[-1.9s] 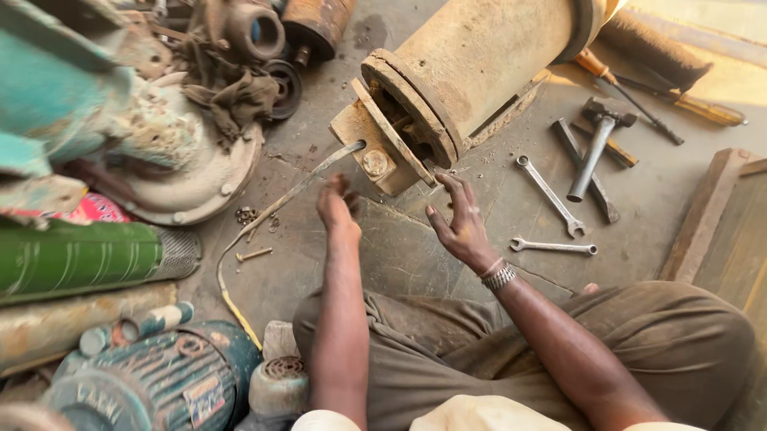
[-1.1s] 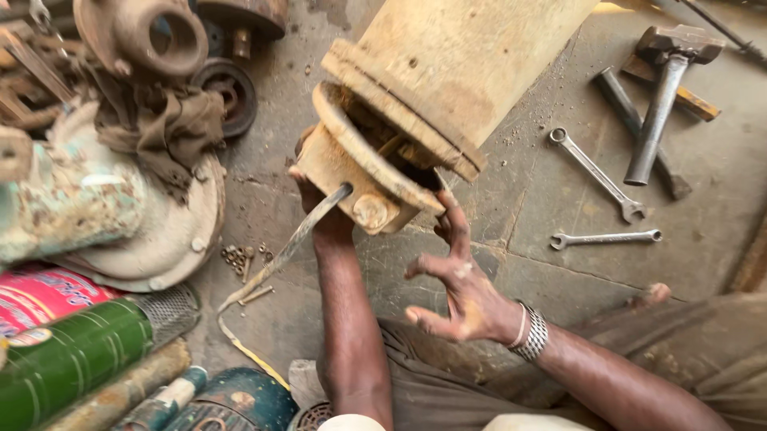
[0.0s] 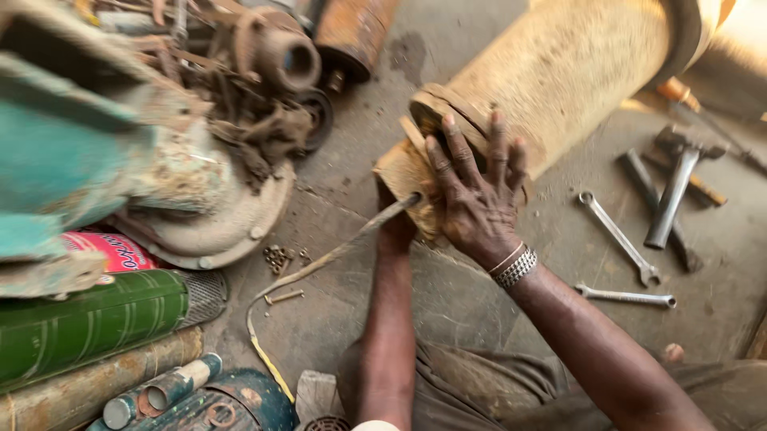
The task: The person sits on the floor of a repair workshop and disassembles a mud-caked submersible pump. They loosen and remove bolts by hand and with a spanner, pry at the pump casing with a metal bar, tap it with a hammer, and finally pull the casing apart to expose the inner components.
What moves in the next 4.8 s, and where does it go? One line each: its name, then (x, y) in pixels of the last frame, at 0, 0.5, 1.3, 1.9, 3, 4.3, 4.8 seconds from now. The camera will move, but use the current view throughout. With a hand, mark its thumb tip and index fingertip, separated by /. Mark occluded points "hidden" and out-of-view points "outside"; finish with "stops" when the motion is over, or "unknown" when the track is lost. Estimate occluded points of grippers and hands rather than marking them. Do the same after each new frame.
mud-caked pump end cover: (416, 177) (445, 174) (434, 179) (418, 176) (406, 180) (393, 192) (389, 186)
grey power cable with yellow taped end: (306, 271) (306, 271) (306, 271) (306, 271) (274, 268) (272, 285) (263, 277)
left hand: (377, 171)/(413, 151) (383, 166)/(419, 152) (380, 185)/(401, 169) (401, 236)/(392, 230) (356, 204)/(350, 216) (348, 227)/(347, 238) (354, 216)/(347, 226)
right hand: (434, 185)/(434, 140) (432, 133)/(434, 127) (462, 182)/(439, 167) (439, 169)/(431, 153) (434, 202)/(444, 206) (416, 220)/(433, 213) (411, 214)/(429, 208)

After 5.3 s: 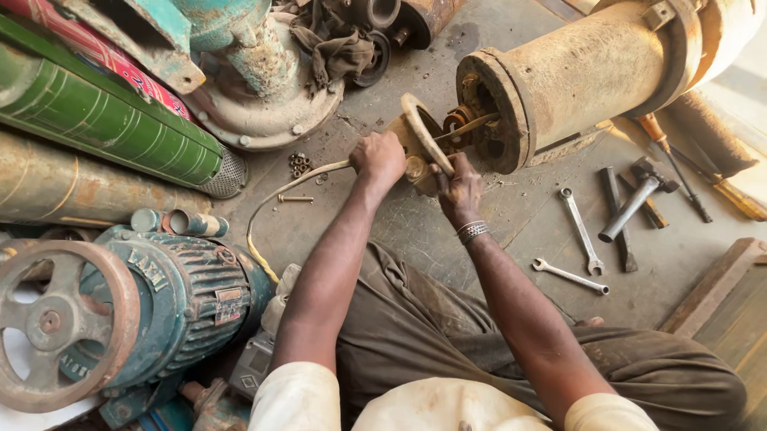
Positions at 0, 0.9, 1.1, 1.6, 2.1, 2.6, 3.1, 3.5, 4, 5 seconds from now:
mud-caked pump end cover: (421, 144) (402, 150) (402, 150) (401, 146) (426, 137) (425, 138) (423, 142) (420, 147) (419, 146) (432, 146)
grey power cable with yellow taped end: (297, 182) (278, 204) (287, 209) (288, 205) (319, 180) (314, 173) (323, 146) (315, 161) (321, 153) (340, 129)
left hand: (391, 152)/(385, 160) (351, 179)/(344, 191) (355, 176)/(347, 183) (349, 169)/(346, 172) (385, 153)/(374, 160) (378, 147)/(368, 160) (439, 148)/(407, 119) (424, 153)/(405, 128) (419, 153)/(403, 131) (430, 160)/(416, 133)
right hand: (432, 162)/(446, 164) (408, 176)/(426, 170) (407, 176)/(425, 170) (408, 166)/(424, 162) (436, 163)/(447, 162) (430, 161)/(442, 160) (428, 192)/(436, 166) (425, 168)/(419, 143) (425, 170)/(429, 153) (459, 185)/(466, 184)

